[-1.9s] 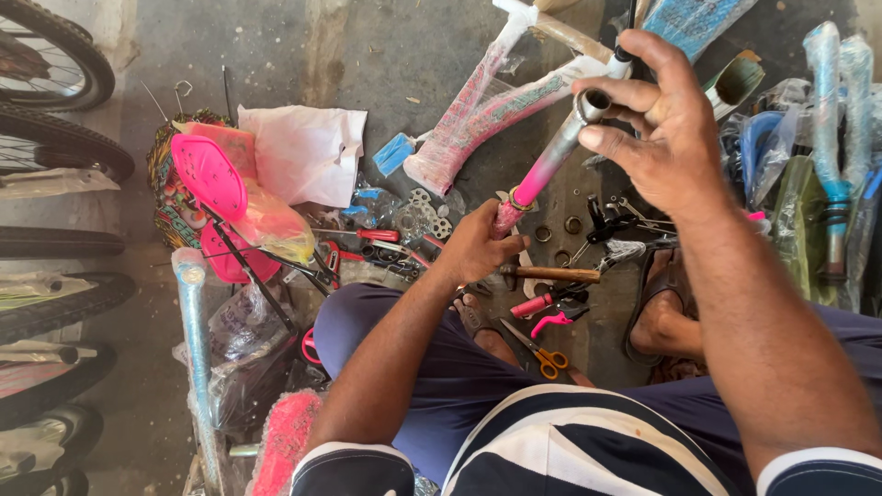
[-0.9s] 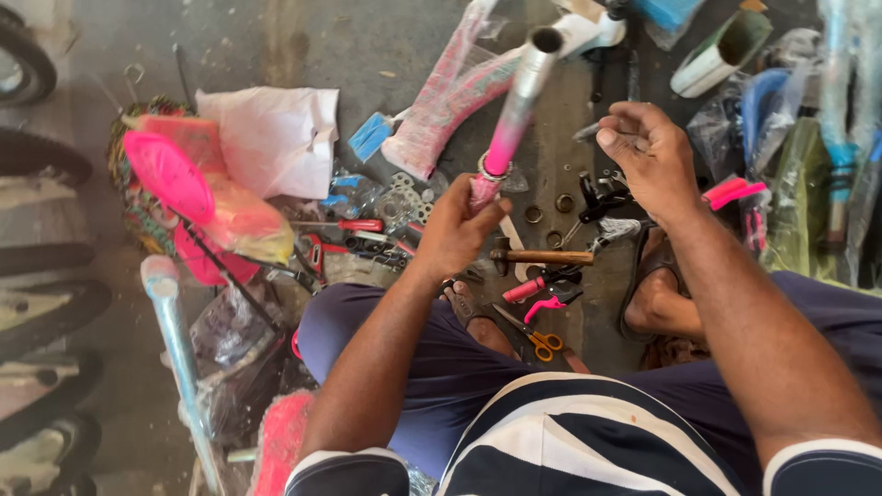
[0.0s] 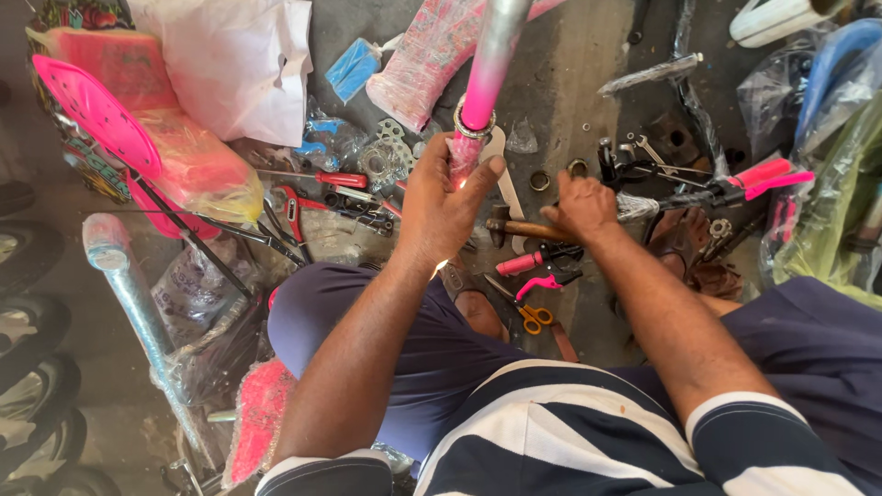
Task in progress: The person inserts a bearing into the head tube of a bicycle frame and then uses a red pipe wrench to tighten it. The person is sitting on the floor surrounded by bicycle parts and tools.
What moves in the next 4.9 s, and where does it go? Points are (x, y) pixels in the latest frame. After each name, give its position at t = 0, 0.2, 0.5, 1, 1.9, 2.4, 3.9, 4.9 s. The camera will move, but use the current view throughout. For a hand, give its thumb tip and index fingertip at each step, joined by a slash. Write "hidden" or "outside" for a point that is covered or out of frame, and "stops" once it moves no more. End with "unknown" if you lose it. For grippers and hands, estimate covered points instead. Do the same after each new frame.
pink and silver bicycle fork: (475, 117) (475, 115) (478, 117) (504, 116) (536, 137) (524, 138) (488, 133) (586, 132)
silver ball bearing ring: (474, 127) (474, 125) (476, 129) (500, 128) (530, 147) (519, 145) (486, 142) (573, 139)
dark metal headset cup: hidden hidden hidden (624, 117) (729, 111) (715, 132) hidden (569, 226)
dark metal headset cup: (539, 180) (539, 180) (539, 180) (539, 180) (539, 180) (539, 180) (547, 184) (818, 23)
left hand: (500, 160)/(481, 145) (499, 161)/(480, 145) (504, 161)/(481, 147) (521, 165)/(492, 166) (532, 175)/(520, 179) (525, 172)/(509, 173) (492, 166)/(479, 159) (576, 183)/(556, 164)
right hand: (546, 212)/(567, 185) (546, 221)/(562, 197) (549, 212)/(567, 188) (661, 120)/(621, 112) (752, 161)/(752, 105) (776, 146)/(707, 139) (531, 200)/(541, 177) (787, 120)/outside

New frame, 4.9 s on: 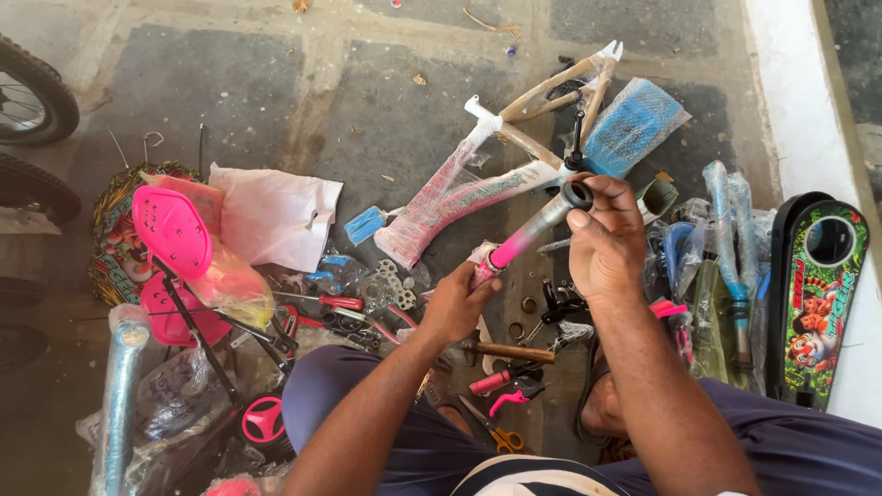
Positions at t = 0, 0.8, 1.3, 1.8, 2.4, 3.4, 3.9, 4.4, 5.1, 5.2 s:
pink and silver bicycle fork: (499, 258) (499, 251) (491, 227) (508, 224) (460, 244) (434, 234) (427, 213) (422, 178) (417, 206) (411, 208)
pink and white wrapped bicycle frame: (469, 190) (469, 190) (469, 190) (427, 213) (426, 209) (512, 61) (517, 52) (504, 78) (501, 106) (496, 107)
dark metal headset cup: (577, 194) (494, 254) (493, 223) (509, 226) (457, 252) (429, 237) (420, 212) (414, 170) (407, 195) hidden
left hand: (498, 285)/(484, 280) (503, 283)/(481, 287) (505, 256)/(509, 250) (383, 247)/(384, 251) (336, 258)/(348, 257) (460, 46)/(404, 40) (475, 30)/(413, 27) (458, 85)/(404, 63) (457, 131)/(415, 108) (453, 148)/(417, 120)
right hand: (575, 221)/(595, 188) (499, 260)/(515, 225) (502, 316)/(514, 266) (514, 278)/(529, 269) (492, 275)/(500, 264) (447, 283)/(454, 288) (436, 263)/(447, 271) (424, 222)/(437, 231) (416, 228)/(432, 243) (411, 234)/(414, 240)

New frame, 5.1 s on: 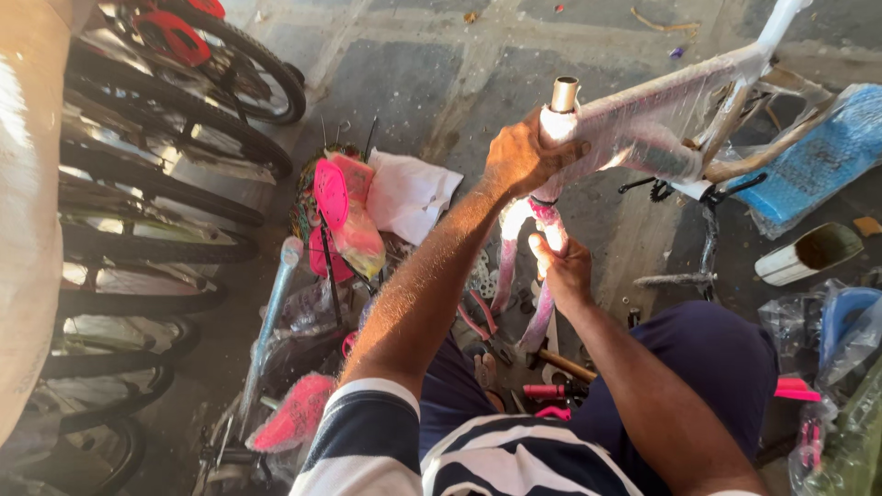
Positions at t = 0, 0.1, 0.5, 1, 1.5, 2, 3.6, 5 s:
pink and silver bicycle fork: (543, 214) (539, 214) (530, 261) (508, 286) (499, 282) (494, 285) (499, 256) (478, 249)
pink and white wrapped bicycle frame: (655, 124) (649, 123) (606, 180) (578, 208) (610, 185) (632, 169) (653, 169) (663, 156)
dark metal headset cup: (570, 340) (570, 340) (570, 340) (570, 340) (571, 292) (572, 246) (579, 154) (513, 210)
left hand: (588, 145)/(556, 117) (581, 162)/(555, 129) (561, 226)/(541, 188) (553, 248)/(534, 211) (534, 251)/(516, 214) (538, 248)/(520, 213) (543, 299)/(553, 317) (568, 240)/(552, 203)
right hand: (536, 235)/(549, 254) (531, 240)/(534, 247) (510, 266)/(517, 266) (573, 303)/(585, 283) (563, 344)/(561, 341) (570, 259)/(578, 241) (573, 164)/(601, 132) (553, 228)/(536, 206)

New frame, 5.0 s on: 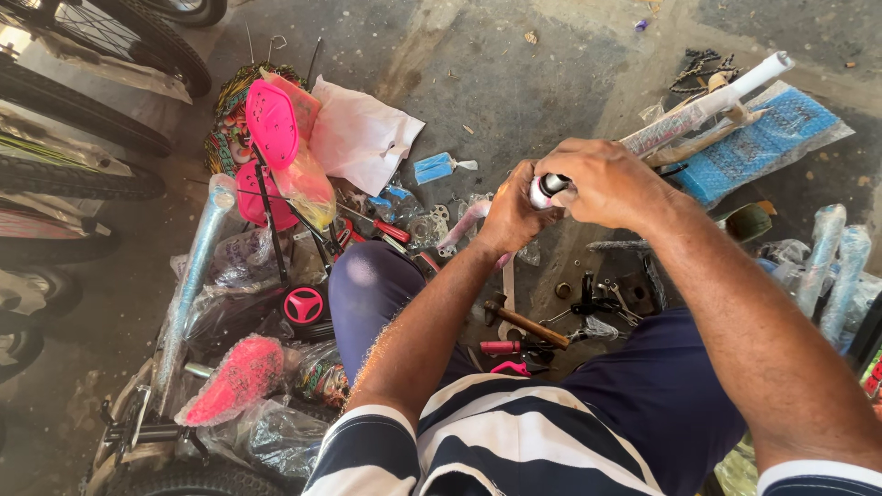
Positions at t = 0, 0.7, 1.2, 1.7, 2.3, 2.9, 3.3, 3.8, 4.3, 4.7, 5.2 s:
pink and silver bicycle fork: (473, 218) (474, 215) (483, 223) (533, 183) (534, 187) (484, 205) (472, 199) (475, 224) (475, 214) (479, 212) (538, 176)
pink and white wrapped bicycle frame: (668, 131) (680, 123) (578, 179) (551, 192) (517, 204) (568, 183) (644, 133) (691, 130) (683, 123) (606, 157) (603, 151)
dark metal headset cup: (551, 185) (549, 181) (534, 198) (524, 192) (527, 192) (537, 190) (541, 183) (560, 195) (556, 185) (537, 186) (528, 188)
silver ball bearing ring: hidden hidden hidden hidden (529, 350) (554, 301) (579, 253) (575, 180) (561, 182) (539, 183) (531, 185)
wooden-handled hammer: (526, 324) (526, 324) (526, 324) (526, 324) (519, 336) (518, 345) stops
black brake caliper: (590, 300) (590, 300) (590, 300) (583, 304) (593, 325) stops
left hand: (567, 212)/(552, 171) (565, 208)/(549, 162) (562, 206)/(543, 171) (547, 201)/(530, 169) (552, 199)/(531, 174) (563, 195)/(544, 163) (569, 190)/(551, 159) (585, 204)/(562, 171) (582, 203)/(560, 160) (560, 191)/(546, 164) (552, 192)/(537, 163)
right hand: (562, 200)/(545, 175) (557, 196)/(538, 166) (582, 250)/(590, 240) (580, 305)/(586, 298) (529, 384)/(528, 379) (526, 361)/(528, 359) (586, 250)/(585, 249) (591, 178)/(588, 171) (584, 191)/(573, 181) (609, 212)/(614, 200) (549, 303)/(555, 296)

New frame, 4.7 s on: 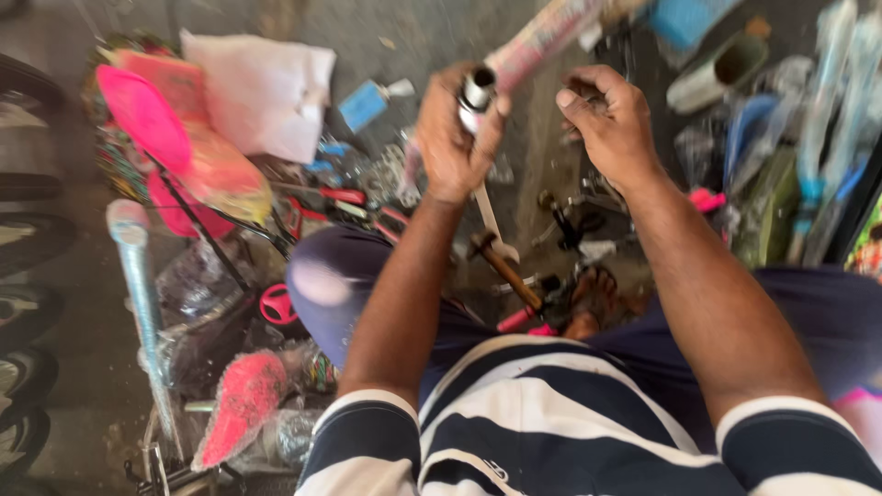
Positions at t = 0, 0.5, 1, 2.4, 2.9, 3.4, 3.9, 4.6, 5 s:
pink and silver bicycle fork: (412, 163) (468, 96) (410, 135) (418, 163) stops
pink and white wrapped bicycle frame: (549, 34) (543, 21) outside outside outside outside outside outside outside
dark threaded headset ring: (546, 201) (537, 189) (531, 180) (511, 84) (508, 72) (514, 75) (509, 66) (504, 70) (498, 79)
left hand: (502, 101)/(476, 71) (493, 103)/(464, 72) (504, 109)/(473, 77) (530, 105)/(493, 66) (527, 106)/(494, 68) (530, 106)/(492, 70) (527, 106)/(489, 65) stops
right hand: (568, 100)/(571, 83) (529, 207)/(534, 198) (523, 190)/(533, 170) (529, 106)/(482, 74) (515, 106)/(492, 50) (530, 109)/(492, 63) (510, 109)/(537, 51) (505, 104)/(500, 22) (495, 110)/(459, 32)

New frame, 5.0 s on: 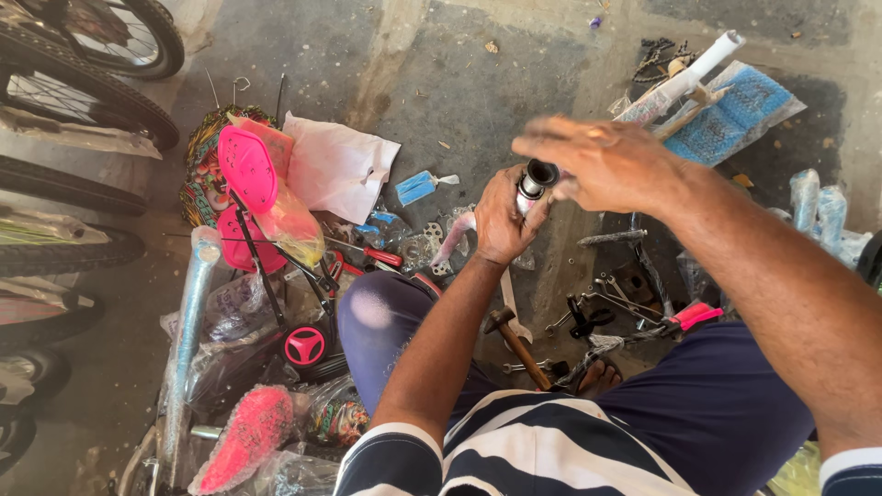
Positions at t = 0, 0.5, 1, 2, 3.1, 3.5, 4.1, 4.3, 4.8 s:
right hand: (535, 195)/(516, 141) (527, 180)/(515, 130) (544, 190)/(555, 156) (531, 199)/(536, 158) (518, 198)/(537, 159) (517, 203)/(535, 160) (514, 200)/(548, 170) (514, 198)/(543, 162) (523, 191)/(576, 182)

